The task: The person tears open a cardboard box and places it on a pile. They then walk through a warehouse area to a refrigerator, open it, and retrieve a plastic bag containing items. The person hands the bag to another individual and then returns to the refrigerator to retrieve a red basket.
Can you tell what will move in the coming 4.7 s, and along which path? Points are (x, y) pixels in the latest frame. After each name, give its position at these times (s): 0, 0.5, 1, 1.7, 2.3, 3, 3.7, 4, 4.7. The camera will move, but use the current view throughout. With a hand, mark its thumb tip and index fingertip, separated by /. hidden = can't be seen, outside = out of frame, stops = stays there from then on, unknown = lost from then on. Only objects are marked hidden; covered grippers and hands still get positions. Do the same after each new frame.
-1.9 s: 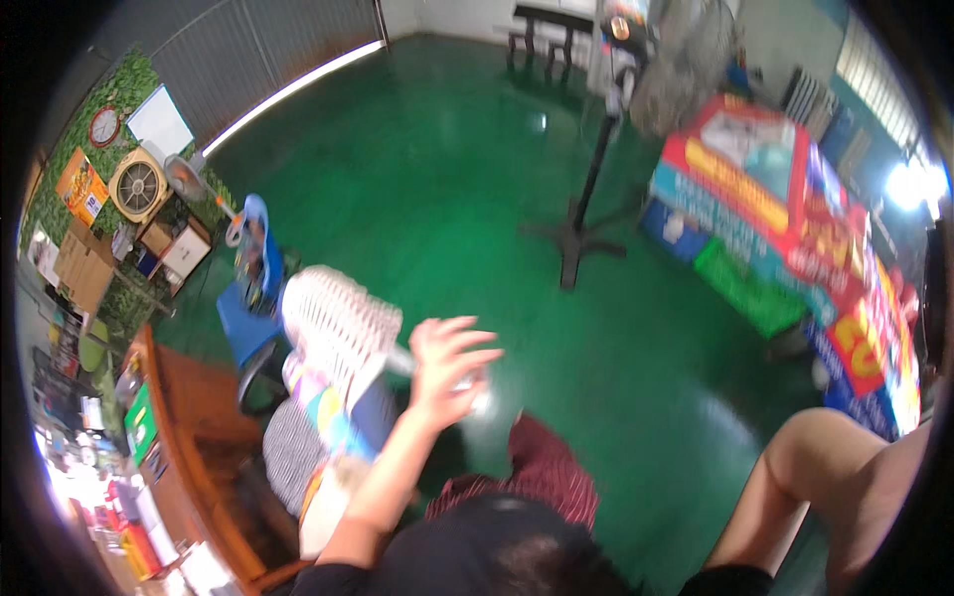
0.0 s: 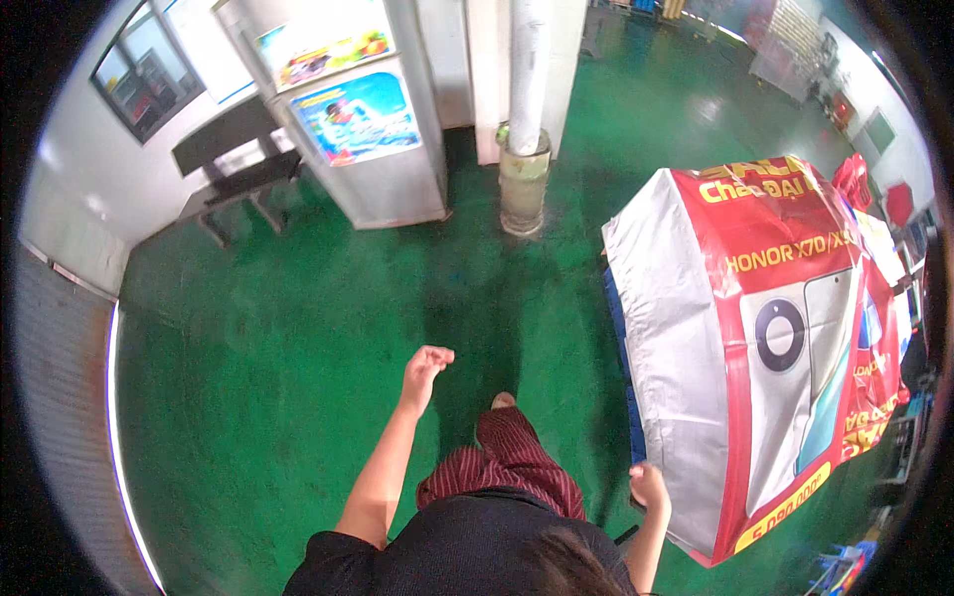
left hand: (442, 369)/(446, 363) (542, 202)/(541, 203) (597, 76)/(596, 77) (622, 18)/(620, 20) (624, 11)/(623, 12) (657, 17)/(655, 20) (689, 42)/(688, 45) (690, 43)/(688, 46) (679, 40)/(680, 46)
right hand: (632, 476)/(630, 473) (658, 185)/(656, 186) (656, 99)/(656, 103) (645, 23)/(645, 25) outside (659, 20)/(654, 20) (691, 38)/(689, 41) (693, 38)/(691, 42) (680, 49)/(678, 50)

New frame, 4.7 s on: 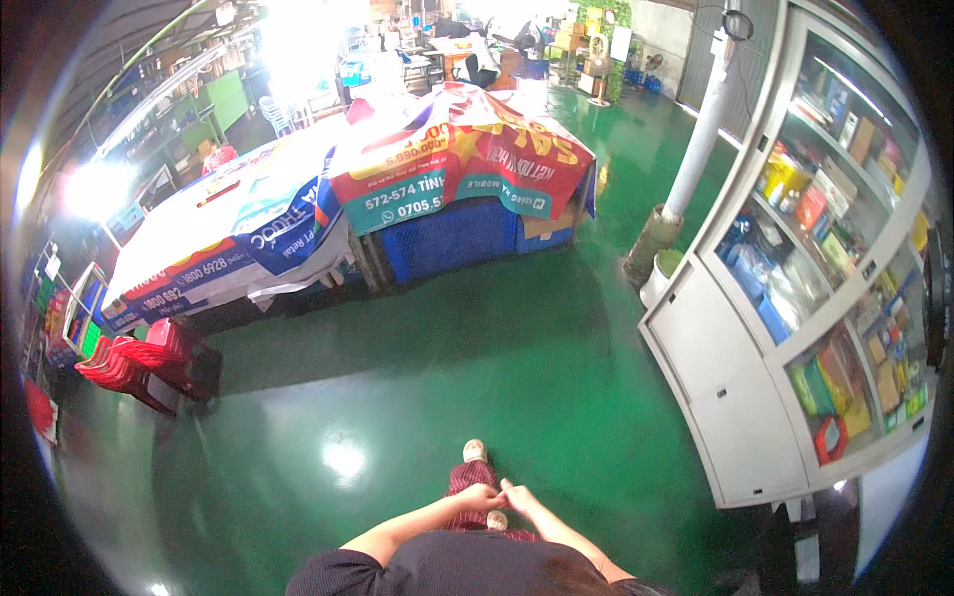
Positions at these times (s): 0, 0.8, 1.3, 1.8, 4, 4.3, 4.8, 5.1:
left hand: (506, 500)/(494, 505) (586, 343)/(582, 346) (624, 278)/(622, 280) (634, 193)/(632, 197) (630, 156)/(630, 161) (627, 149)/(626, 154) (607, 133)/(607, 138) (604, 132)/(605, 136)
right hand: (503, 481)/(496, 499) (605, 341)/(600, 350) (617, 267)/(615, 274) (636, 197)/(634, 202) (622, 150)/(621, 154) (611, 137)/(609, 141) (593, 130)/(594, 132) (587, 129)/(586, 133)

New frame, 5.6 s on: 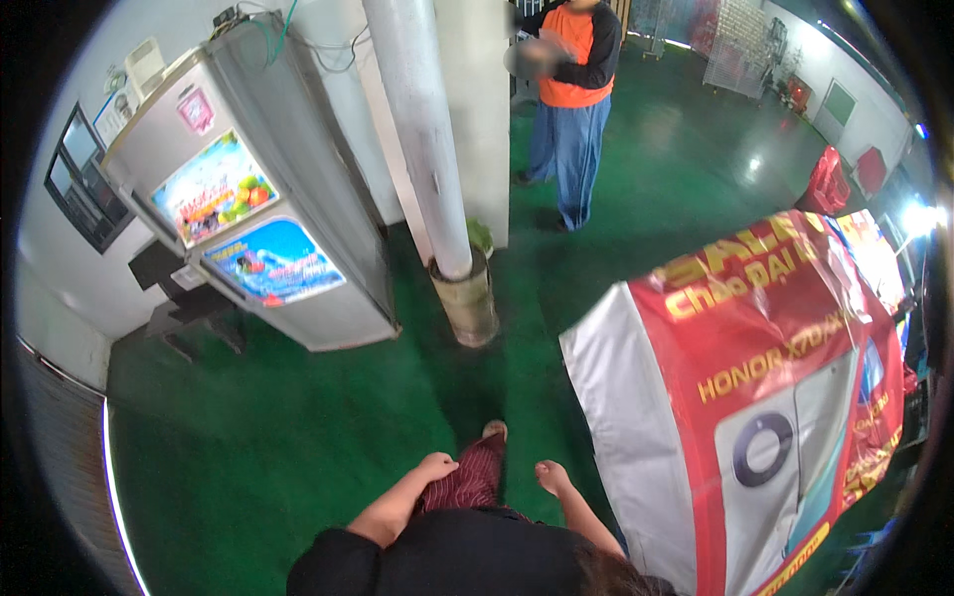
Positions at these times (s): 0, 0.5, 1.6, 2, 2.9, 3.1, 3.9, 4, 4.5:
left hand: (458, 462)/(451, 464) (487, 341)/(475, 348) (529, 196)/(523, 200) (560, 165)/(559, 169) (526, 47)/(514, 41) (527, 50)/(516, 44) (530, 61)/(519, 49) (530, 62)/(518, 52) (526, 65)/(519, 59)
right hand: (535, 466)/(537, 465) (564, 294)/(564, 297) (520, 50)/(516, 49) (515, 47)/(508, 43) (524, 50)/(512, 43) (525, 54)/(512, 44) stops

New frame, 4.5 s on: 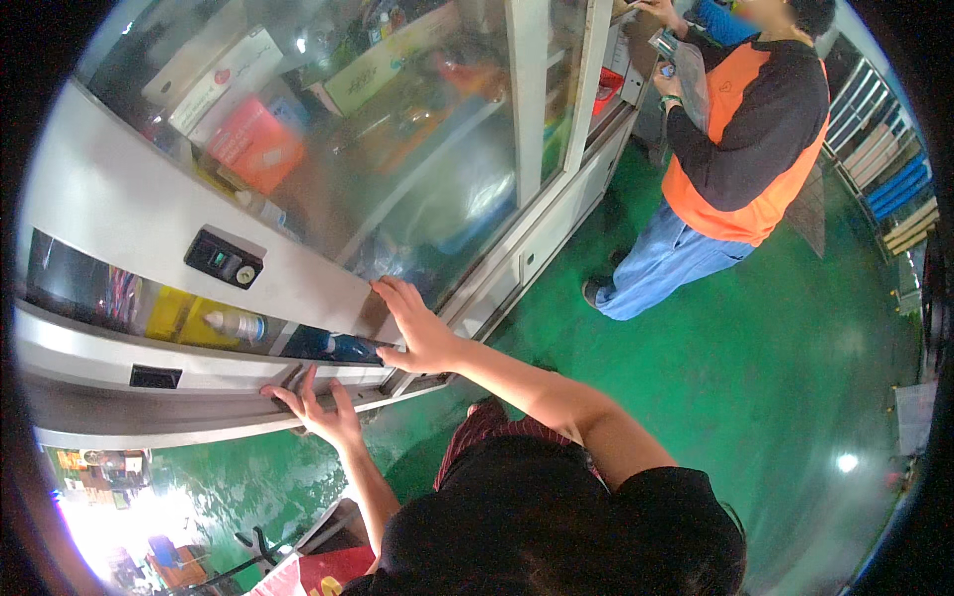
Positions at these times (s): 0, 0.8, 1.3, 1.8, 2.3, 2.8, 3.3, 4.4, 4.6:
sliding glass cabinet door with lock: (335, 149) (329, 129) (319, 137) (312, 148) (289, 183) (297, 178) (296, 192) stops
left hand: (328, 382)/(310, 367) (337, 363)/(285, 364) (361, 333)/(304, 322) (351, 305)/(312, 301) (308, 357)/(278, 356) (313, 355)/(284, 355) (377, 370)/(324, 378) (479, 317)/(475, 304) (544, 241)/(546, 235)
right hand: (383, 350)/(376, 282) (419, 375)/(405, 324) (578, 396)/(582, 389) (588, 375)/(593, 371) (599, 383)/(603, 382) (552, 374)/(557, 375) (559, 380)/(567, 384) (545, 244)/(542, 242) (556, 149)/(555, 144)

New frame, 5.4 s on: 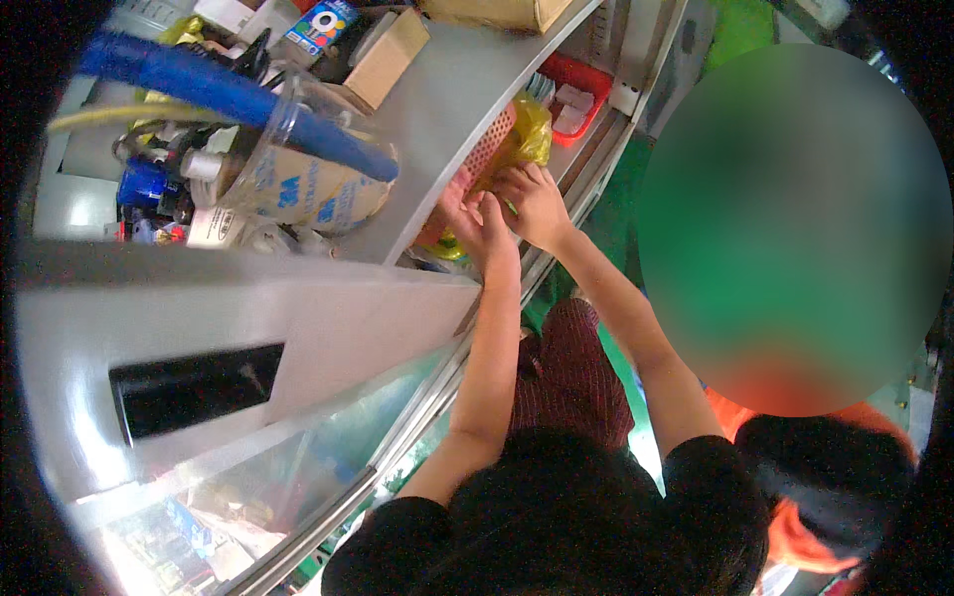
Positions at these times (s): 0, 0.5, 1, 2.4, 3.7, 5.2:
clear plastic bag: hidden hidden hidden hidden (684, 86) (605, 212)
clear plastic bag: hidden hidden hidden hidden (704, 64) (660, 109)
pink plastic basket: (474, 161) hidden hidden hidden (476, 140) (468, 183)
left hand: (490, 194)/(456, 175) (437, 184)/(432, 176) (427, 187)/(412, 186) (432, 180)/(420, 173) (436, 187)/(418, 176) (586, 219)/(567, 204)
right hand: (505, 203)/(498, 188) (491, 170)/(478, 162) (473, 159)/(448, 139) (467, 160)/(454, 155) (756, 81)/(749, 77) (697, 52)/(689, 58)

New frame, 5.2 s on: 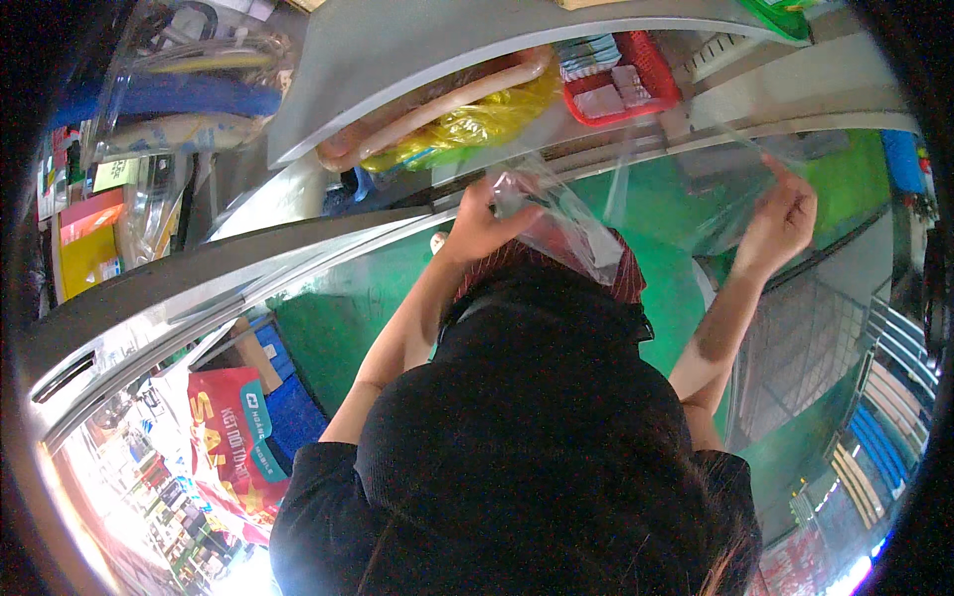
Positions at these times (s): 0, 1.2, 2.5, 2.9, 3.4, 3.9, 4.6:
sliding glass cabinet door with black handle: (171, 335) (171, 335) (154, 340) (131, 330) (198, 172) outside outside
clear plastic bag: (559, 221) (471, 190) (340, 231) (367, 257) (587, 223) (691, 232) (702, 204)
clear plastic bag: (701, 179) (620, 90) (590, 89) (745, 235) (637, 286) (640, 287) (613, 301)
left hand: (535, 213)/(528, 185) (476, 214)/(454, 173) (267, 311)/(218, 292) (325, 337)/(313, 329) (502, 272)/(508, 260) (632, 205)/(639, 197) (740, 194)/(737, 186)
right hand: (792, 174)/(777, 170) (602, 125)/(621, 80) (624, 123)/(631, 112) (754, 285)/(758, 281) (628, 314)/(631, 316) (655, 311)/(654, 313) (623, 319)/(628, 322)

